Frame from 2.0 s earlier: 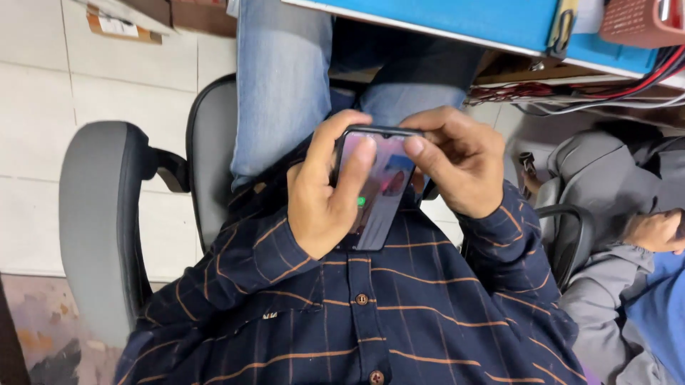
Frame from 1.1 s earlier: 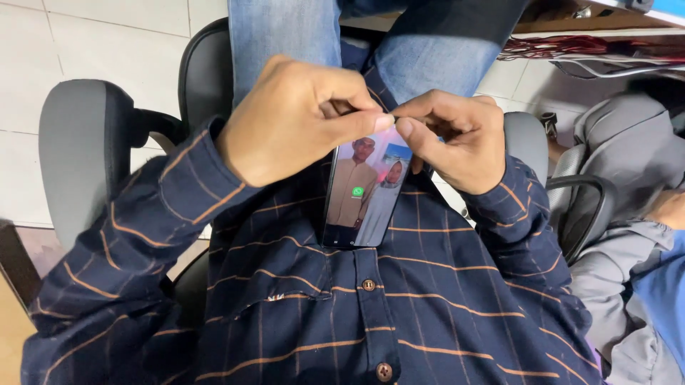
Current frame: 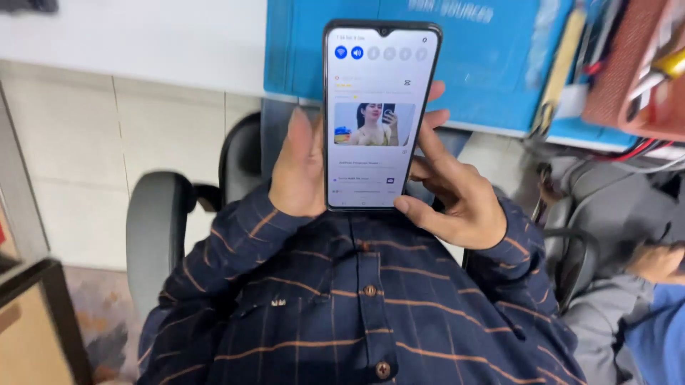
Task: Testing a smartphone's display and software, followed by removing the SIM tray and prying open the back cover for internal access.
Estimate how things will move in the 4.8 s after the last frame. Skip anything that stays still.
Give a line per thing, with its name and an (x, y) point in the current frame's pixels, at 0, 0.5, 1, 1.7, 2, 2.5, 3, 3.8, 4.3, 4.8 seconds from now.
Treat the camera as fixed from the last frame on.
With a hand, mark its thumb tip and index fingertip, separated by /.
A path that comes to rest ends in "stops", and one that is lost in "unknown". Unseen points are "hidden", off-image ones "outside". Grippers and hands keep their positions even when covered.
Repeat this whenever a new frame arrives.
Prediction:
black smartphone: (378, 115) (397, 34) (373, 13) (326, 17) (319, 23) (292, 14) (286, 12) (271, 9) (290, 25) (309, 49)
left hand: (295, 116)/(391, 84) outside outside outside outside outside outside outside outside outside/(361, 28)
right hand: (401, 200)/(421, 117) (427, 138)/(458, 65) (396, 142)/(436, 50) (361, 118)/(382, 47) (358, 120)/(383, 61) (322, 130)/(353, 47) (312, 134)/(348, 43) (284, 106)/(333, 33) (452, 11)/(431, 60) (385, 65)/outside

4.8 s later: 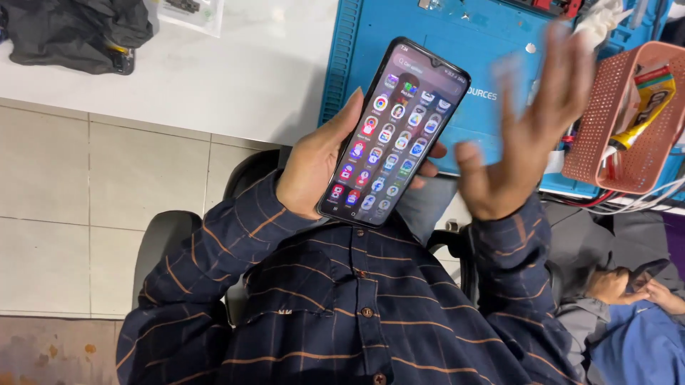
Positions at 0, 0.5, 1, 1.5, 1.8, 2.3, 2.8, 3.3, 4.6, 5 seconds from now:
black smartphone: (394, 133) (391, 134) (399, 150) (389, 134) (371, 123) (357, 118) (353, 107) (346, 110) (363, 124) (381, 161)
left hand: (358, 95)/(433, 118) (360, 107)/(402, 101) (362, 107)/(437, 128) (345, 104)/(420, 116) (317, 82)/(412, 93) (305, 78)/(397, 87) (293, 69)/(394, 73) (289, 75)/(381, 80) (295, 85)/(409, 95) (328, 92)/(426, 125)
right hand: (462, 151)/(507, 61) (412, 190)/(412, 115) (429, 169)/(425, 71) (402, 219)/(409, 153) (399, 245)/(396, 188) (344, 247)/(336, 207) (403, 235)/(409, 206) (359, 227)/(370, 192) (405, 195)/(419, 169) (460, 203)/(499, 82)

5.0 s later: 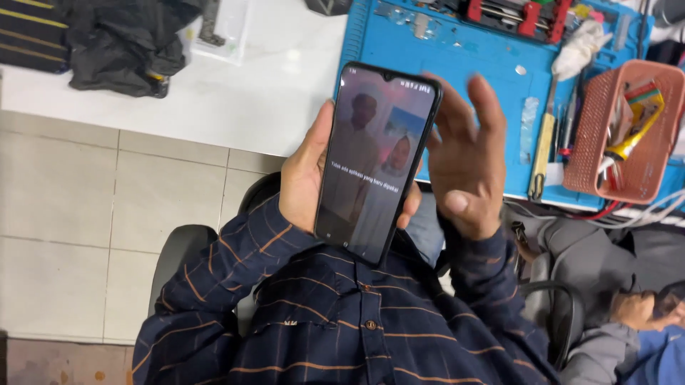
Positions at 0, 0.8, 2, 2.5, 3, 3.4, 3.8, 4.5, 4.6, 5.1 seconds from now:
black smartphone: (377, 163) (390, 182) (397, 185) (388, 179) (388, 175) (392, 175) (393, 173) (329, 202) (327, 201) (380, 153)
left hand: (329, 104)/(415, 130) (349, 121)/(423, 140) (341, 149)/(437, 161) (330, 178)/(336, 157) (339, 148)/(418, 165) (371, 162)/(424, 181) (367, 130)/(418, 160) (254, 234)/(346, 173) (247, 237)/(351, 185) (316, 172)/(406, 129)
right hand: (448, 197)/(475, 90) (431, 190)/(406, 92) (454, 195)/(409, 94) (425, 216)/(423, 99) (448, 120)/(422, 113) (442, 103)/(428, 100) (437, 105)/(425, 112) (365, 255)/(393, 196) (385, 231)/(388, 198) (403, 230)/(432, 152)

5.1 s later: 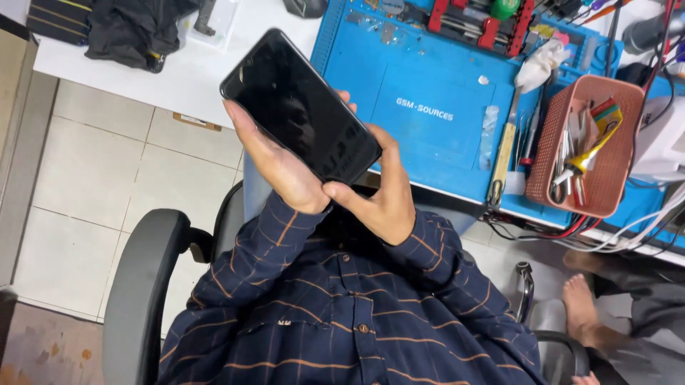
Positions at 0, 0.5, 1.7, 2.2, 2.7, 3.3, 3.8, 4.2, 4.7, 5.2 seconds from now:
black smartphone: (301, 109) (322, 140) (327, 111) (326, 115) (355, 138) (366, 134) (365, 138) (374, 124) (447, 149) (464, 142)
left hand: (227, 105)/(319, 86) (319, 120)/(334, 120) (274, 31)/(366, 50) (269, 43)/(354, 75) (353, 96)/(383, 105) (365, 89)/(403, 100) (365, 96)/(397, 100) (381, 74)/(409, 78) (461, 103)/(486, 86) (471, 137)/(468, 79)
right hand: (329, 191)/(365, 126) (338, 207)/(351, 183) (349, 182)/(356, 173) (347, 181)/(354, 181) outside/(677, 187) (681, 159)/(679, 167) outside (671, 178)/(668, 184) (675, 186)/(654, 196) (511, 166)/(506, 164)

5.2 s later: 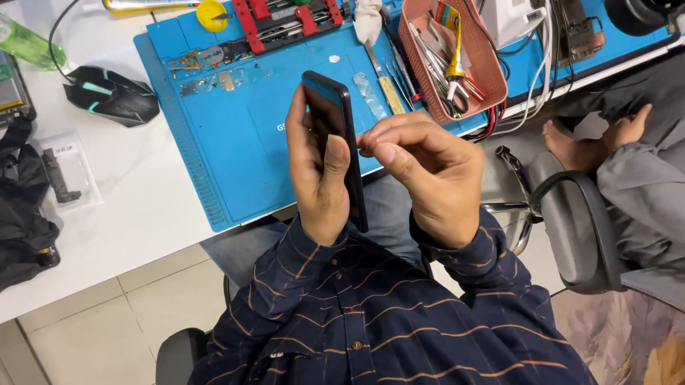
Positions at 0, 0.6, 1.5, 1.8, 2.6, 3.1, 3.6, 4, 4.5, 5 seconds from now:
black smartphone: (338, 144) (326, 136) (327, 137) (330, 136) (324, 186) (316, 208) (402, 282) (382, 294) (370, 280) (361, 275)
small SIM ejector pin: (364, 150) (353, 141) hidden hidden hidden hidden hidden hidden hidden hidden
left hand: (335, 144)/(305, 89) (331, 142)/(287, 90) (336, 148)/(291, 92) (340, 148)/(290, 93) (307, 158)/(301, 115) (293, 165)/(337, 163) (394, 230)/(431, 221) (373, 248)/(409, 250) (356, 236)/(388, 256) (346, 231)/(376, 258)
right hand: (379, 148)/(376, 147) (368, 138)/(364, 141) (360, 132)/(361, 134) (356, 132)/(361, 130) (317, 161)/(299, 107) (308, 173)/(294, 122) (415, 222)/(398, 202) (395, 232)/(368, 212) (374, 220)/(349, 203) (362, 216)/(339, 196)

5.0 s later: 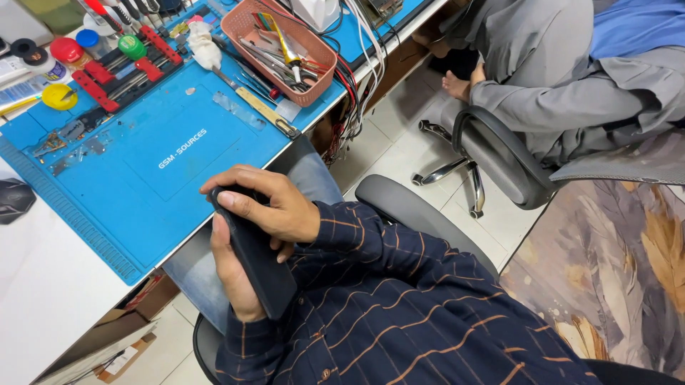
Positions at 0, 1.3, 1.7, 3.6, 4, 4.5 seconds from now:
black smartphone: (255, 252) (114, 222) (115, 216) (113, 216) (112, 218) (112, 223)
crumpled white cloth: (203, 45) (203, 45) (203, 45) (236, 8) hidden hidden
left hand: (216, 217)/(266, 233) (69, 224)/(104, 175) (93, 224)/(98, 198) (89, 217)/(116, 189) (89, 217)/(116, 191) (90, 222)/(113, 195)
right hand: (223, 197)/(203, 192) (252, 127)/(247, 122) (229, 108)/(202, 91) outside (236, 11)/(240, 21) (228, 28)/(225, 26)

